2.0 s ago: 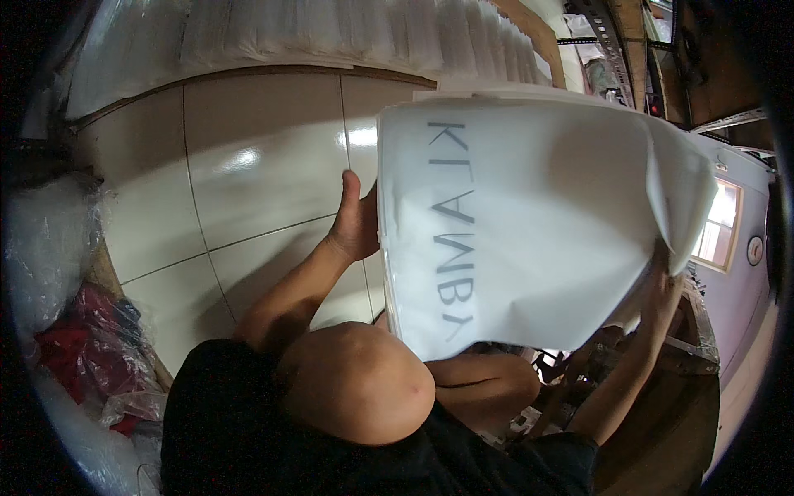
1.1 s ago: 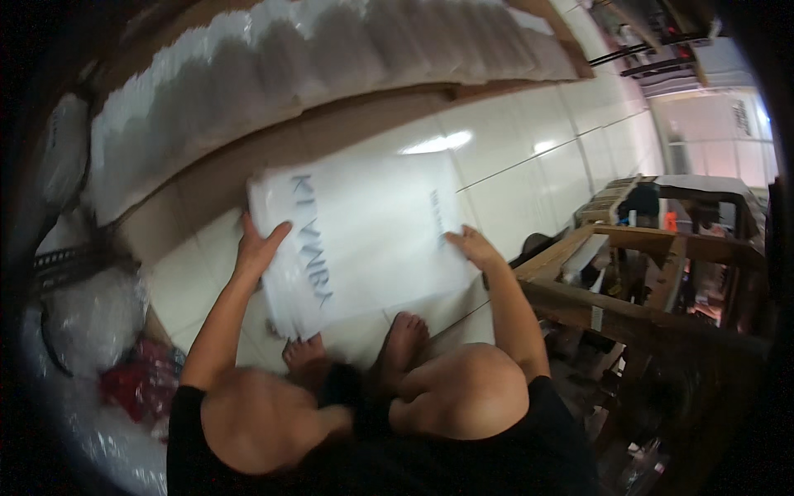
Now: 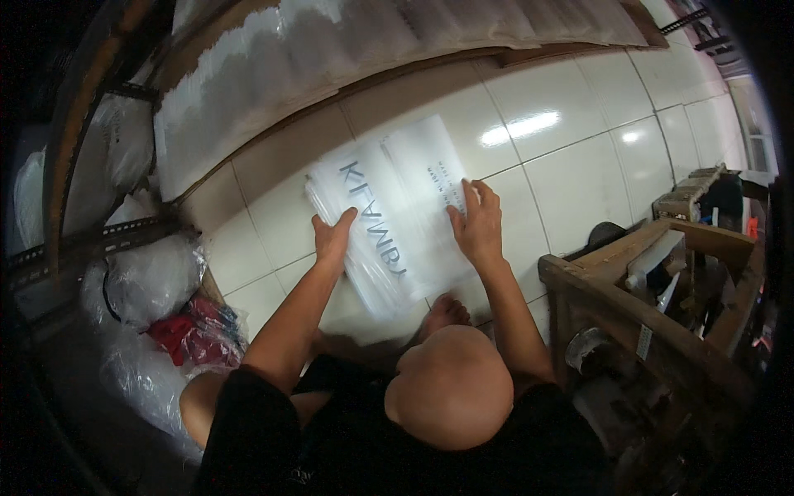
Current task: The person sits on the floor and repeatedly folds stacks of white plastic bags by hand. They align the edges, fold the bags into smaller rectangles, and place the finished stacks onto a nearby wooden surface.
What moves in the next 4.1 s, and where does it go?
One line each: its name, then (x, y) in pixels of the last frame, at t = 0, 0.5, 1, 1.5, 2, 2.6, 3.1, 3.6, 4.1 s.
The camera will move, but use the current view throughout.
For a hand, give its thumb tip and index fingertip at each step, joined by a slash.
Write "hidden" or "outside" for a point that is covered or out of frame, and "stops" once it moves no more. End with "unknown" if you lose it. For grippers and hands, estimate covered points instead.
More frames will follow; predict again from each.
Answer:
stack of white KLAMBY plastic bags: (391, 213) (380, 213) (388, 219) (415, 237) (393, 202) (381, 215) (400, 210) (405, 223) (430, 212)
left hand: (354, 211)/(327, 212) (355, 223)/(345, 207) (383, 212)/(347, 200) (404, 246)/(341, 210) (404, 247)/(383, 202) (411, 250)/(370, 176) (410, 236)/(375, 194) (419, 239)/(381, 185) (429, 242)/(377, 184)
right hand: (450, 213)/(465, 180) (390, 250)/(394, 218) (408, 208)/(413, 193) (485, 236)/(455, 189) (331, 270)/(339, 149) (323, 273)/(334, 183) (335, 271)/(347, 145) (326, 251)/(342, 128) (401, 216)/(441, 114)

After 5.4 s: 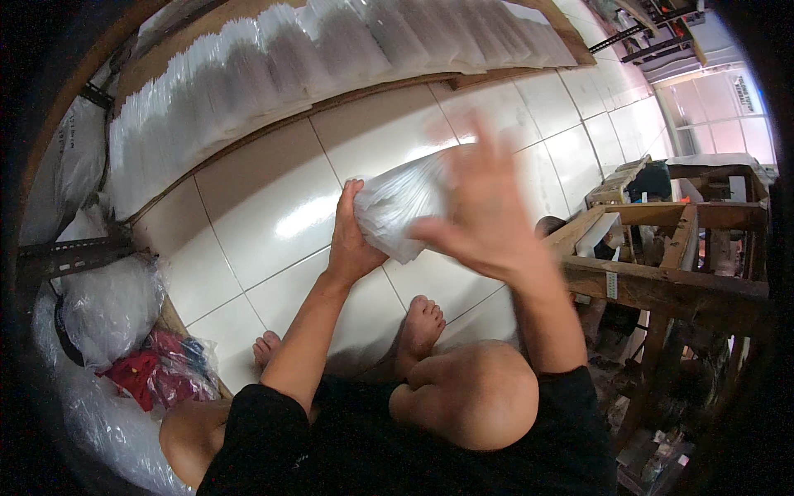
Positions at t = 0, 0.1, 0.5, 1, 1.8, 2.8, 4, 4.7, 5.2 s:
stack of white KLAMBY plastic bags: (412, 205) (416, 206) (423, 203) (416, 203) (424, 193) (367, 204) (365, 222) stops
left hand: (403, 242)/(354, 184) (409, 244)/(364, 180) (395, 243)/(357, 184) (401, 236)/(349, 177) (380, 216)/(362, 183) (298, 190)/(293, 187) (282, 213)/(271, 208) (279, 206)/(245, 200) (281, 208)/(247, 198)
right hand: (408, 239)/(445, 113) (407, 223)/(433, 111) (407, 165)/(455, 34) (407, 180)/(437, 107) (532, 173)/(541, 121) (439, 213)/(436, 205) (458, 214)/(465, 207) (445, 215)/(458, 208) (441, 209)/(449, 208)

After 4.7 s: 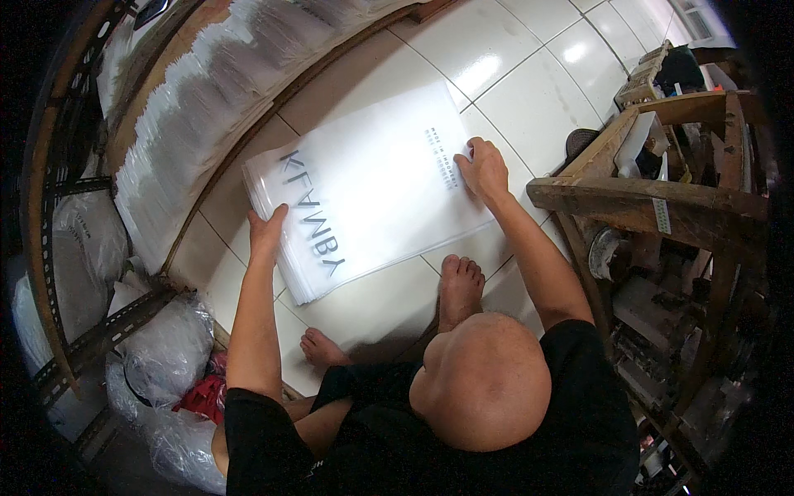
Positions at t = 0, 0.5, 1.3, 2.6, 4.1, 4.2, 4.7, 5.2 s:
left hand: (284, 205)/(256, 209) (286, 206)/(256, 207) (272, 212)/(265, 206) (295, 209)/(257, 204) (318, 214)/(309, 208) (321, 212)/(309, 202) (304, 215)/(291, 212) (302, 214)/(277, 205)
right hand: (459, 159)/(472, 147) (452, 154)/(464, 149) (457, 152)/(458, 149) (461, 149)/(470, 146) (469, 147)/(477, 126) stops

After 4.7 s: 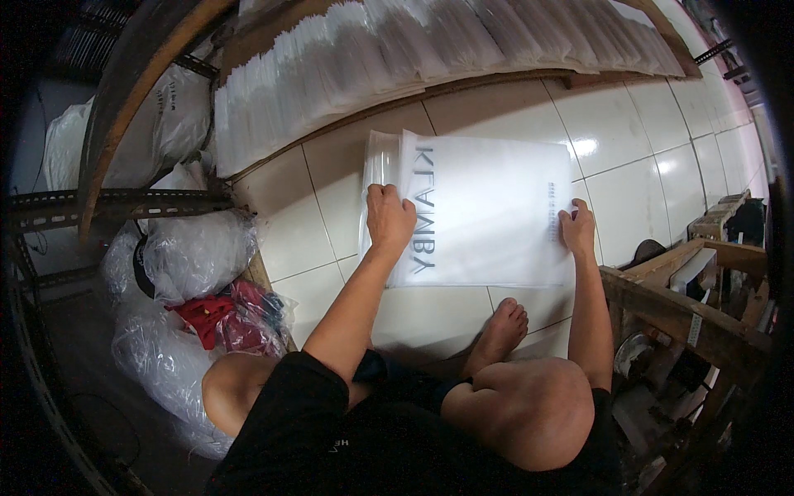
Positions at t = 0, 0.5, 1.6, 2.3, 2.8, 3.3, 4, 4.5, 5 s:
left hand: (403, 202)/(392, 193) (401, 200)/(382, 180) (405, 197)/(390, 181) (413, 186)/(403, 177) (399, 186)/(384, 180) (386, 189)/(359, 163) (390, 187)/(363, 174) (400, 182)/(372, 169) (396, 187)/(388, 175)
right hand: (562, 214)/(575, 201) (559, 214)/(573, 200) (558, 214)/(574, 200) (557, 215)/(573, 201) (554, 215)/(570, 201) (546, 220)/(561, 210) (544, 215)/(554, 207) (540, 222)/(538, 222) (544, 220)/(539, 221)

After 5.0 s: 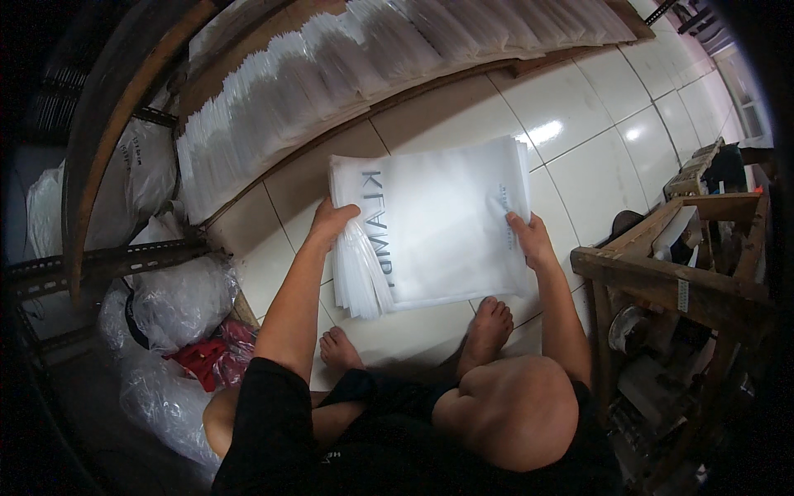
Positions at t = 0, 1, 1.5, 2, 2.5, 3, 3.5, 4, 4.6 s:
stack of white KLAMBY plastic bags: (432, 226) (437, 166) (456, 168) (457, 168) (476, 172) (471, 168) (476, 159) (478, 164) (476, 167)
left hand: (358, 209)/(350, 198) (353, 204)/(336, 193) (357, 200)/(346, 194) (373, 199)/(356, 192) (412, 221)/(392, 202) (432, 245)/(412, 222) (402, 210)/(391, 201) (420, 212)/(405, 197) (406, 208)/(391, 194)
right hand: (511, 214)/(506, 215) (537, 229)/(541, 220) (529, 234)/(529, 230) (525, 235)/(530, 226) (510, 242)/(521, 230) (507, 259)/(518, 242) (520, 243)/(531, 230) (518, 245)/(528, 234) (528, 244)/(531, 234)

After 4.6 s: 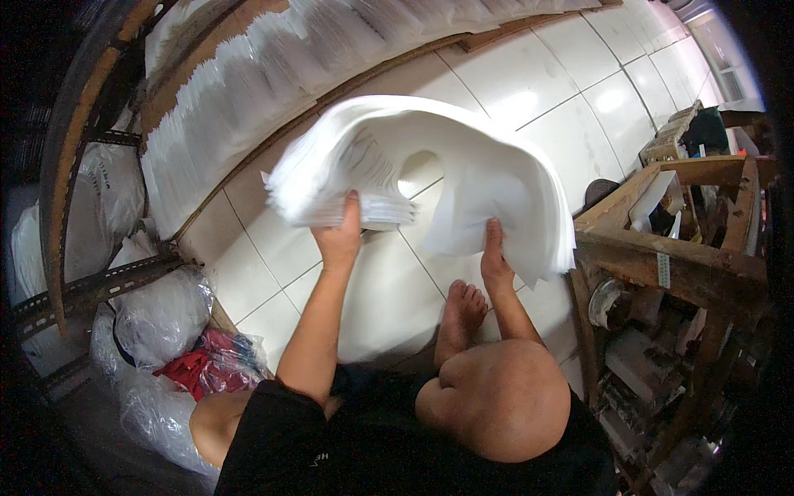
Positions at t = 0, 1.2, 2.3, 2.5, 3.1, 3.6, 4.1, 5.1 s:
stack of white KLAMBY plastic bags: (424, 149) (399, 204) (397, 199) (397, 199) (397, 199) (397, 199) (396, 202) (379, 200)
left hand: (354, 199)/(339, 187) (315, 193)/(308, 197) (371, 227)/(340, 203) (365, 226)/(338, 203) (447, 163)/(425, 132) (358, 165)/(333, 142) (312, 183)/(280, 162) (325, 177)/(311, 173)
right hand: (489, 222)/(493, 212) (453, 232)/(466, 195) (445, 239)/(454, 199) (446, 212)/(456, 175) (434, 174)/(438, 138) (432, 176)/(438, 138) (483, 202)/(505, 188) (458, 194)/(477, 171)

